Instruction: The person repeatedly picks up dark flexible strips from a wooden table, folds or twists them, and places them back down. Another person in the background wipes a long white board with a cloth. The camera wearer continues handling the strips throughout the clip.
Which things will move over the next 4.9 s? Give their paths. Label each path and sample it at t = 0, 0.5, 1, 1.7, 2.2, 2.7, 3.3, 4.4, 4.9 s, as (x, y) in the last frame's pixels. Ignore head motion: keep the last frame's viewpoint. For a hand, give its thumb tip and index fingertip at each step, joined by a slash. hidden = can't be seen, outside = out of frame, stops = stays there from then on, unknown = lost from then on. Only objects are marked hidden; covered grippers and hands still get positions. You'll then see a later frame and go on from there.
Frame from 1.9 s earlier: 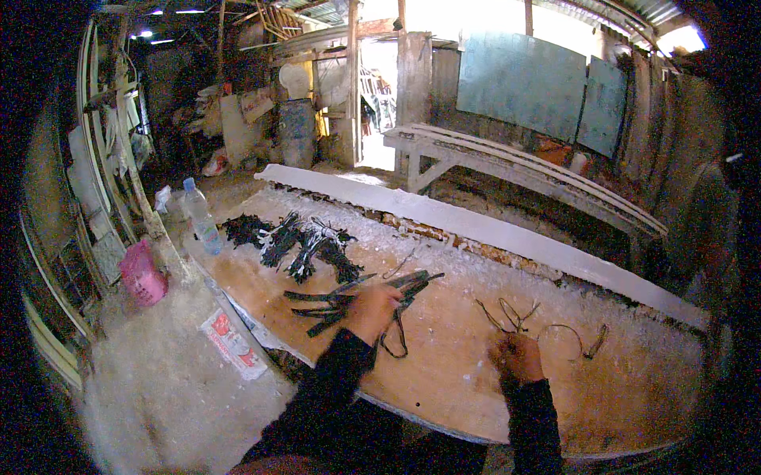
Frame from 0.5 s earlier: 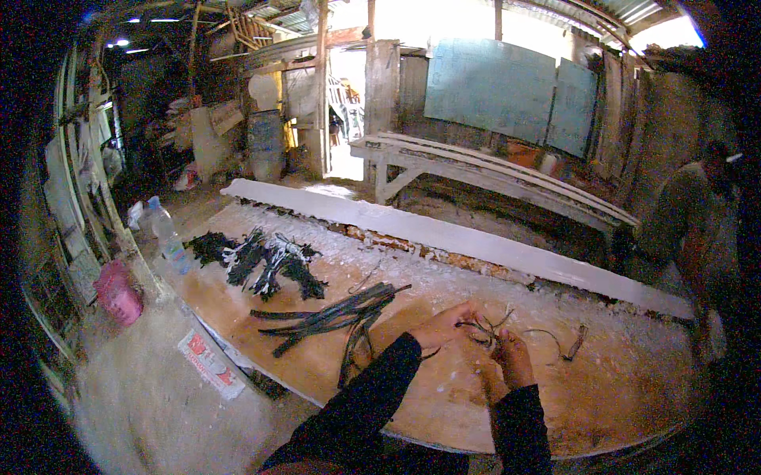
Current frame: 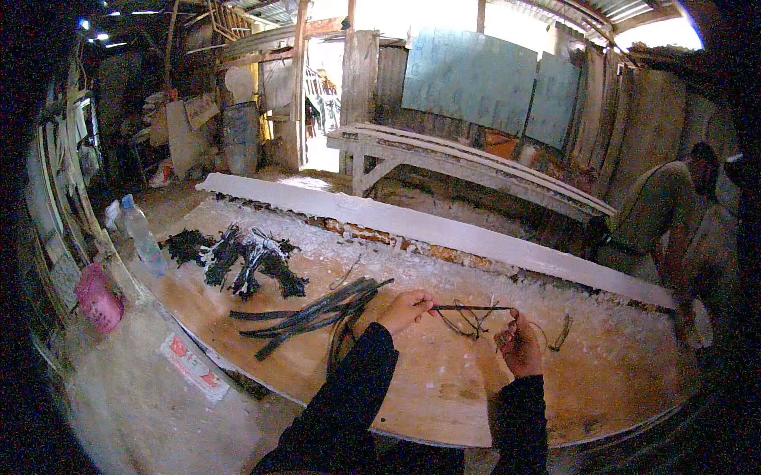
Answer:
dark flexible strip: (471, 308) (483, 306) (470, 325) (467, 317) (466, 322) (463, 322) (461, 318) (451, 298) (466, 345)
left hand: (432, 306)/(432, 309) (425, 315)/(425, 313) (466, 330)/(466, 330) (468, 331)/(469, 333) (466, 328)/(465, 334) (458, 319)/(461, 324) (462, 323)/(464, 327) stops
right hand: (523, 317)/(514, 313) (544, 314)/(540, 301) (480, 334)/(482, 335) (475, 335)/(481, 336) (472, 337)/(474, 335) (466, 342)/(466, 330) (472, 338)/(474, 333) (472, 335)/(468, 337) (477, 332)/(479, 333)

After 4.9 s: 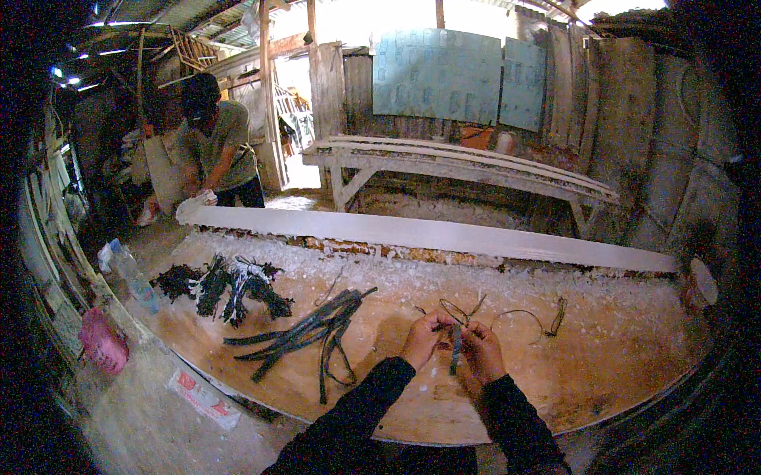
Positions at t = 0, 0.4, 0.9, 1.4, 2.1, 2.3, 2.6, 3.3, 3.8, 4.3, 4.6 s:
dark flexible strip: (455, 344) (461, 315) (469, 303) (477, 314) (489, 316) (489, 316) (468, 321) (473, 321) (471, 323) (464, 326) (460, 327)
left hand: (450, 328)/(452, 323) (454, 326)/(456, 325) (456, 326)/(456, 326) (455, 325)/(458, 326) (454, 328)/(456, 320) (454, 327)/(455, 316) (455, 327)/(447, 313) (457, 331)/(447, 314) (458, 333)/(453, 321) (457, 330)/(446, 310) (455, 327)/(444, 308)

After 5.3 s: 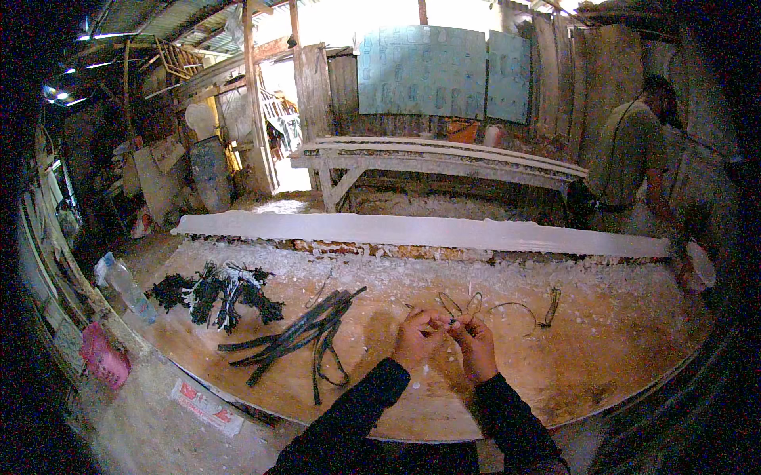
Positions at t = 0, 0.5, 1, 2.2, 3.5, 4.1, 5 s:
right hand: (454, 325)/(455, 325) (455, 326)/(454, 322) (457, 326)/(454, 322) (451, 331)/(450, 325) (445, 335)/(456, 334) (471, 324)/(469, 307) (455, 325)/(459, 309)

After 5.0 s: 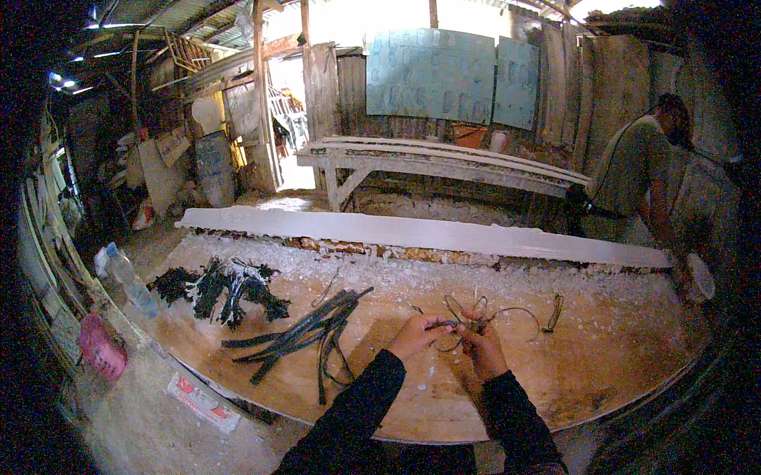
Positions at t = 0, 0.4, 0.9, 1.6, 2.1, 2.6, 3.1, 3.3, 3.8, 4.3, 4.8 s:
dark flexible strip: (452, 337) (451, 326) (446, 326) (467, 328) (432, 318) (427, 325) (419, 322) (419, 325) (430, 327) (452, 333) (442, 326)
left hand: (449, 330)/(453, 326) (435, 322)/(436, 316) (429, 317)/(426, 307) (463, 338)/(465, 319) (414, 303)/(410, 302) (415, 311)/(416, 307) (407, 306)/(408, 305) (412, 308)/(414, 307) (420, 315)/(423, 313) (436, 335)/(436, 330) (423, 316)/(424, 316)
right hand: (462, 328)/(466, 312) (484, 319)/(483, 311) (471, 328)/(471, 324) (481, 320)/(486, 309) (455, 339)/(456, 339) (442, 352)/(439, 349) (440, 349)/(436, 344) (433, 357)/(426, 352) (439, 355)/(438, 352) (460, 323)/(467, 323) (459, 323)/(470, 324)

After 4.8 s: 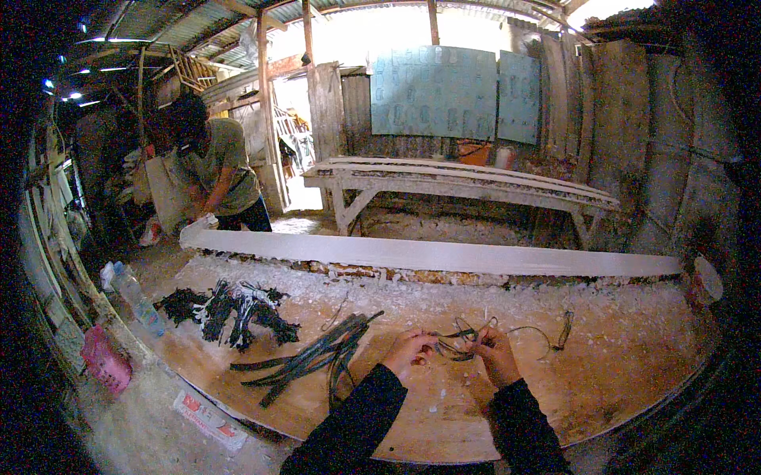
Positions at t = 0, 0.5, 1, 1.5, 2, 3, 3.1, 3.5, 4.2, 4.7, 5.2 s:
dark flexible strip: (453, 348) (453, 348) (459, 340) (416, 352) (444, 342) (422, 354) (422, 354) (443, 342) (452, 340) (431, 353) (473, 352)
left hand: (434, 339)/(434, 338) (436, 345)/(435, 343) (447, 349)/(443, 347) (407, 327)/(407, 323) (433, 345)/(434, 343) (413, 333)/(415, 328) (415, 335)/(418, 330) (432, 345)/(432, 344) (431, 334)/(427, 334) (422, 338)/(420, 336) (464, 374)/(455, 372)
right hand: (470, 345)/(481, 345) (468, 347)/(478, 347) (489, 332)/(492, 325) (438, 375)/(432, 376) (459, 354)/(463, 352) (437, 378)/(435, 375) (436, 380)/(433, 377) (454, 357)/(457, 355) (474, 343)/(476, 338) (440, 374)/(440, 371) (493, 329)/(497, 328)

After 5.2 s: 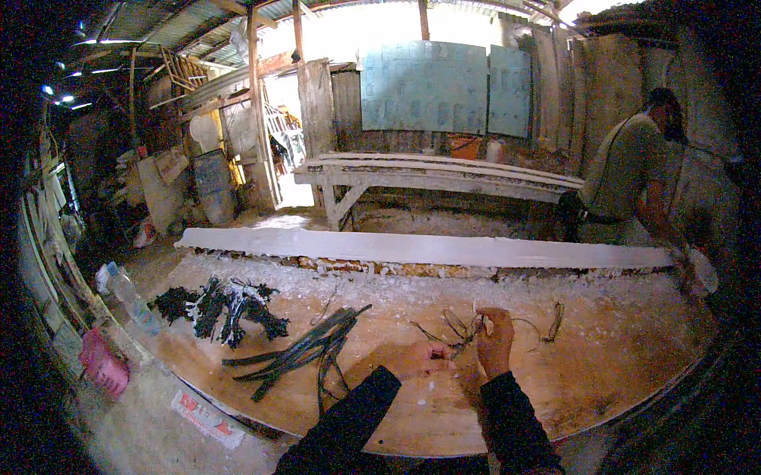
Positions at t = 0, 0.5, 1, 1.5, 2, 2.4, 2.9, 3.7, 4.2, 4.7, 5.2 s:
dark flexible strip: (461, 344) (403, 341) (418, 350) (465, 344) (427, 334) (413, 347) (452, 343) (430, 335) (419, 347) (457, 344) (464, 342)
left hand: (452, 367)/(443, 365) (402, 319)/(398, 318) (416, 330)/(415, 330) (457, 368)/(454, 365) (411, 323)/(406, 323) (410, 326)/(407, 326) (445, 350)/(442, 349) (413, 323)/(410, 328) (416, 327)/(413, 327) (446, 358)/(452, 352) (457, 361)/(456, 363)
right hand: (481, 322)/(485, 321) (423, 369)/(419, 361) (424, 373)/(426, 373) (478, 328)/(478, 324) (446, 347)/(448, 340) (419, 377)/(415, 369) (464, 336)/(468, 332) (448, 345)/(449, 348) (422, 372)/(421, 365) (469, 332)/(473, 333) (474, 323)/(478, 323)

